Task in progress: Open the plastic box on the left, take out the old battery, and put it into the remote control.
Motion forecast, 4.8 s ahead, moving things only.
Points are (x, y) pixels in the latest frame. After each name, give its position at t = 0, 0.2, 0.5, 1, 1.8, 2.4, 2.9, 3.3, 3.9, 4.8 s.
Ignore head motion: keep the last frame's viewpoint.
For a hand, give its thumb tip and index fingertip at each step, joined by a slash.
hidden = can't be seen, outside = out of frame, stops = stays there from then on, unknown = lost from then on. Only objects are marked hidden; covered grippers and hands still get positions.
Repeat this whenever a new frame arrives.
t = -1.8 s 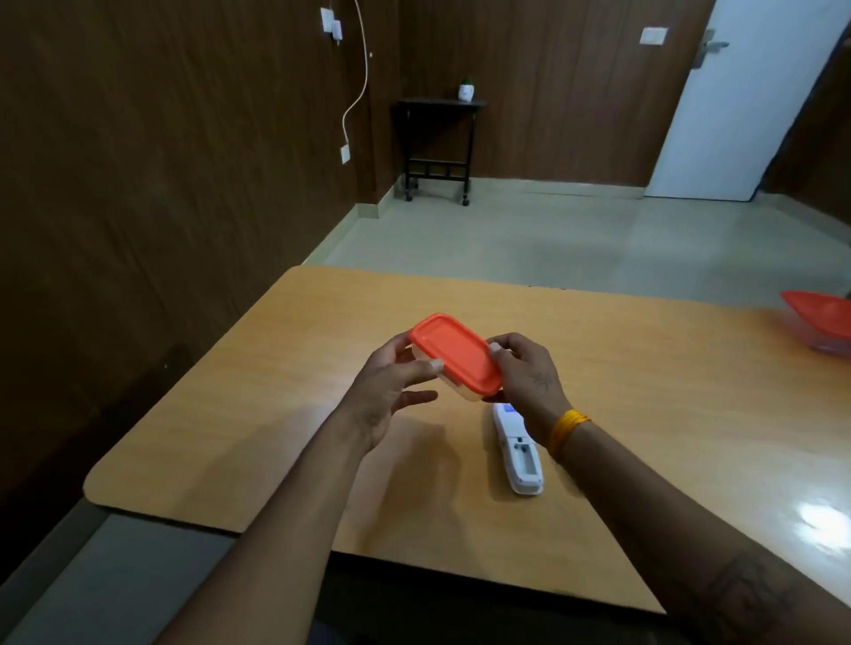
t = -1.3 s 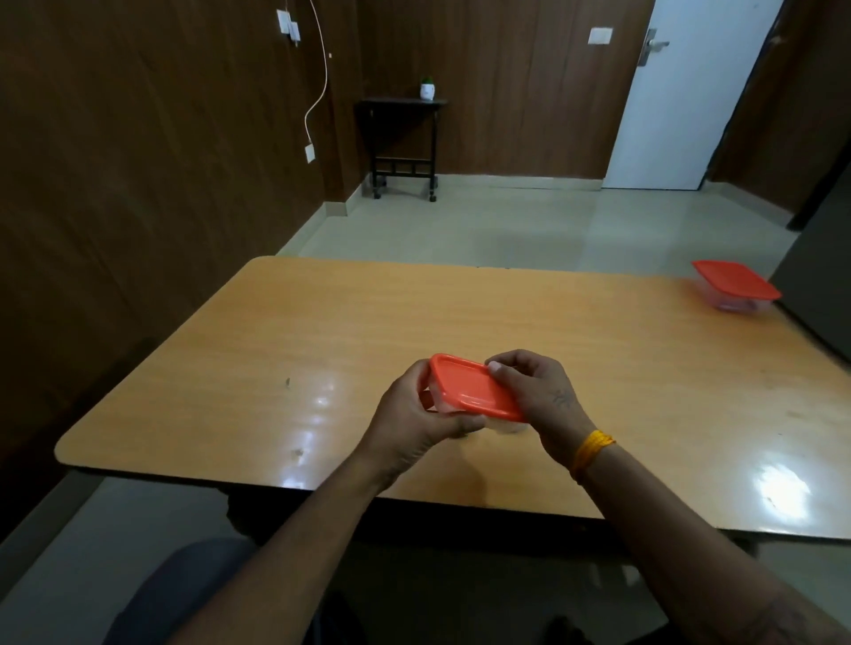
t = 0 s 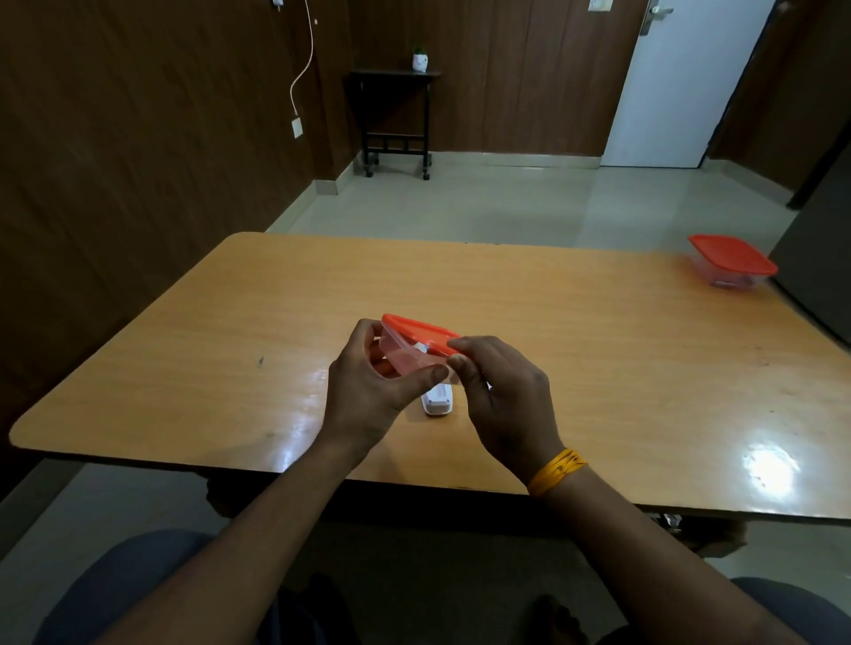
red plastic lid: (423, 334) (428, 329) (467, 310) (494, 305) (339, 355) (331, 366) stops
clear plastic box: (412, 356) (423, 361) (433, 367) (395, 344) (297, 374) (302, 381) (275, 376) stops
small red battery: hidden hidden (445, 364) (414, 331) (291, 363) (286, 355) (282, 347) (278, 341) (266, 336) (330, 342)
small red battery: hidden hidden (459, 370) (431, 344) (311, 364) (306, 367) (306, 367) hidden hidden (359, 339)
left hand: (446, 366)/(402, 329) (454, 372)/(411, 333) (447, 384)/(413, 343) (410, 355)/(368, 324) (328, 392)/(272, 382) (282, 356)/(287, 350) (300, 363)/(292, 358) (274, 340)/(278, 328) (256, 347)/(273, 328) (325, 353)/(337, 342)
right hand: (460, 350)/(457, 345) (472, 340)/(469, 352) (503, 315)/(499, 326) (513, 325)/(506, 321) (377, 345)/(383, 344) (361, 347)/(377, 352) (324, 351)/(315, 345) (317, 355)/(313, 354) (300, 363)/(301, 356) (363, 346)/(358, 335)

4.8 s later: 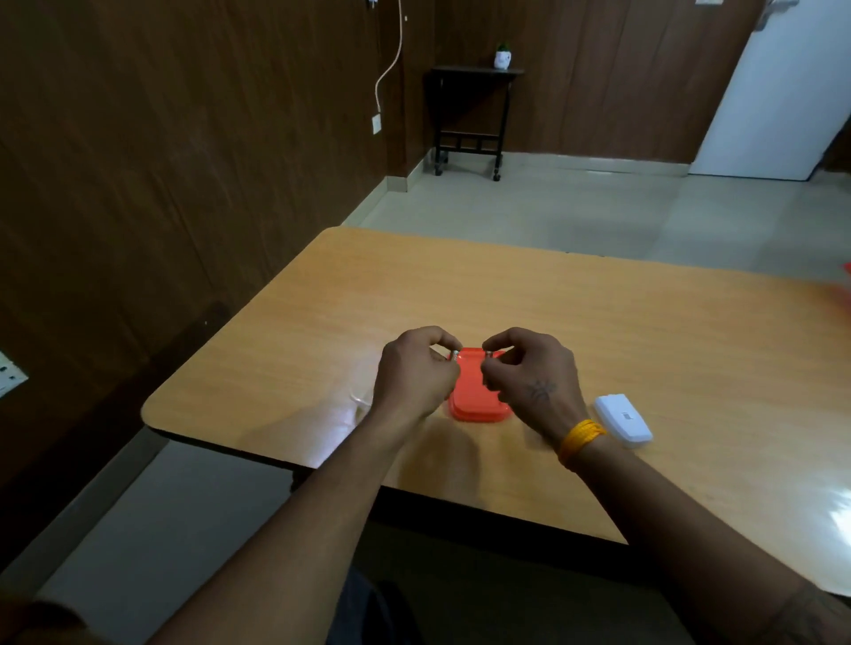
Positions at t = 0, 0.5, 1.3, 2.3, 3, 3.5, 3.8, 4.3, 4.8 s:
small red battery: (455, 355) (547, 399) (545, 405) (543, 407) hidden hidden hidden hidden hidden
small red battery: (488, 355) (572, 397) (553, 408) (556, 411) (565, 402) (573, 408) (572, 414) (560, 409) (558, 408)
left hand: (450, 366)/(462, 355) (545, 423)/(553, 390) (550, 427)/(546, 390) (555, 427)/(543, 381) (553, 398)/(558, 388) (555, 395)/(546, 398) (561, 403)/(546, 375) (570, 430)/(548, 409) (574, 429)/(545, 404)
right hand: (489, 362)/(483, 350) (577, 391)/(574, 379) (555, 396)/(549, 392) (561, 401)/(559, 419) (576, 413)/(568, 388) (568, 414)/(564, 395) (578, 403)/(583, 406) (564, 411)/(570, 420) (563, 419)/(569, 421)

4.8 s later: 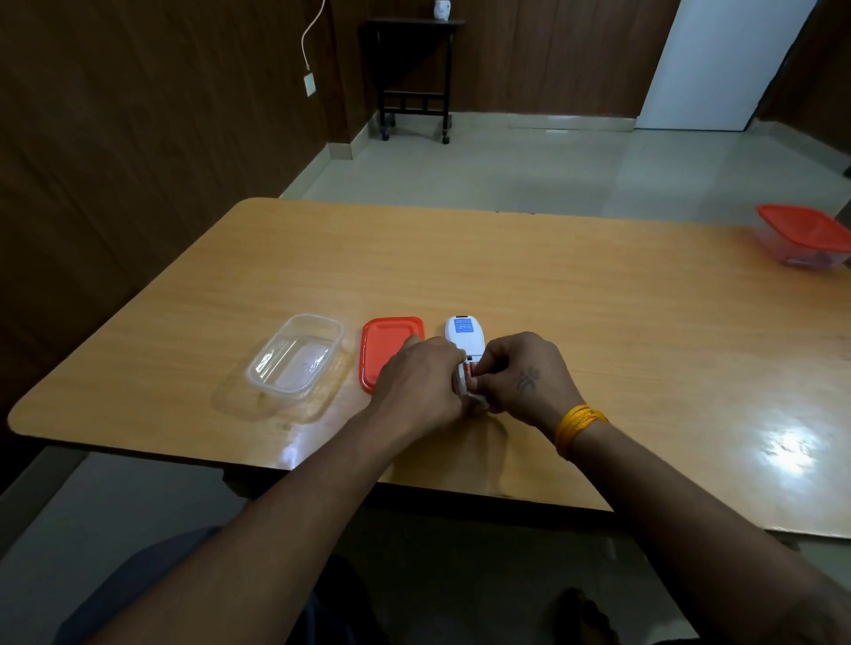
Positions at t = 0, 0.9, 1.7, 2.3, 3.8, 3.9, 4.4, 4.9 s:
white remote control: (467, 356) (470, 360) (491, 356) (481, 325) (492, 325) (494, 332) (509, 347) (513, 355)
white battery cover: hidden (528, 368) (538, 369) (526, 338) (509, 361) (505, 368) (512, 379) (517, 381)
small red battery: (468, 372) (479, 380) (485, 366) (490, 354) hidden hidden hidden hidden
left hand: (483, 392)/(458, 369) (478, 362)/(450, 358) (490, 378)/(464, 361) (484, 298)/(502, 308) (489, 321)/(490, 321) (492, 327)/(493, 330) (509, 336)/(515, 352) (517, 371)/(508, 352)
right hand: (476, 383)/(480, 385) (518, 365)/(529, 353) (535, 377)/(553, 358) (513, 343)/(537, 324) (489, 359)/(512, 331) (494, 355)/(513, 337) (519, 362)/(526, 335) (530, 358)/(529, 353)

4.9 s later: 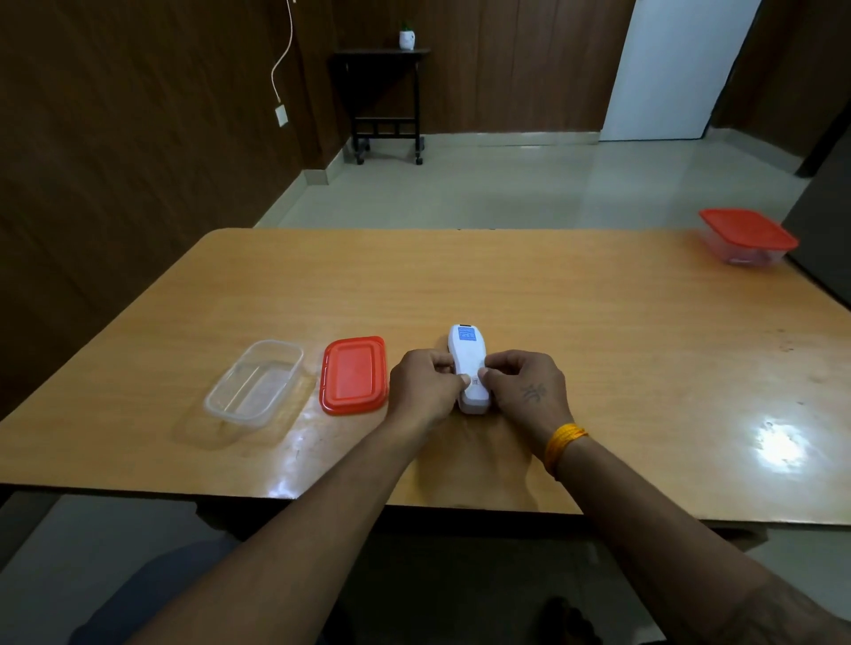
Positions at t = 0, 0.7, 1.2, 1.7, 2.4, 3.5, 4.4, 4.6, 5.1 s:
red plastic lid: (354, 374) (360, 361) (350, 353) (292, 332) (258, 378) (298, 338) (242, 360) (188, 367) (41, 392)
clear plastic box: (254, 384) (254, 384) (254, 384) (254, 384) (251, 417) (295, 382) (242, 395) (188, 402) (51, 427)
left hand: (470, 382)/(463, 365) (400, 385)/(363, 370) (330, 358)/(340, 353) (256, 319)/(262, 318) (222, 369)/(224, 368) (259, 310)/(277, 354) (203, 333)/(208, 349) (145, 348)/(147, 359) outside
right hand: (484, 369)/(484, 364) (437, 361)/(428, 358) (401, 381)/(391, 381) (316, 350)/(334, 334) (271, 381)/(290, 355) (320, 296)/(304, 336) (265, 309)/(279, 335) (201, 325)/(215, 340) (74, 394)/(64, 391)

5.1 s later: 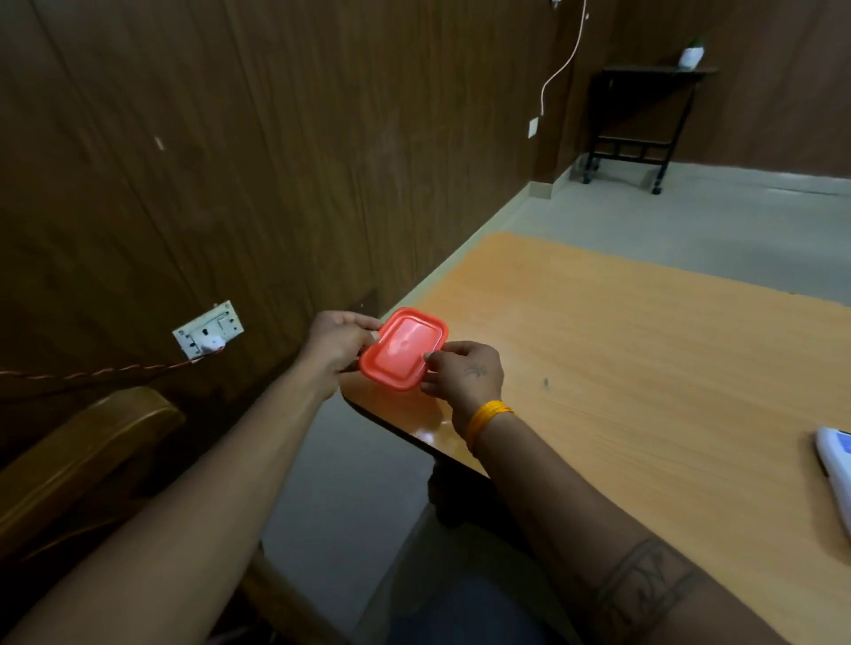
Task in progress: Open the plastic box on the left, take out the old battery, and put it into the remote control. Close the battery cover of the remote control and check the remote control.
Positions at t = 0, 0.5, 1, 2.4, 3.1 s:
white remote control: (838, 472) (838, 472) (838, 472) (850, 470) (798, 380)
left hand: (371, 346)/(383, 331) (362, 342)/(369, 331) (379, 316)/(383, 306) (844, 470)/outside (784, 399)/(793, 383)
right hand: (434, 360)/(433, 356) (422, 353)/(415, 360) (454, 339)/(445, 346) (840, 491)/outside outside/(826, 398)

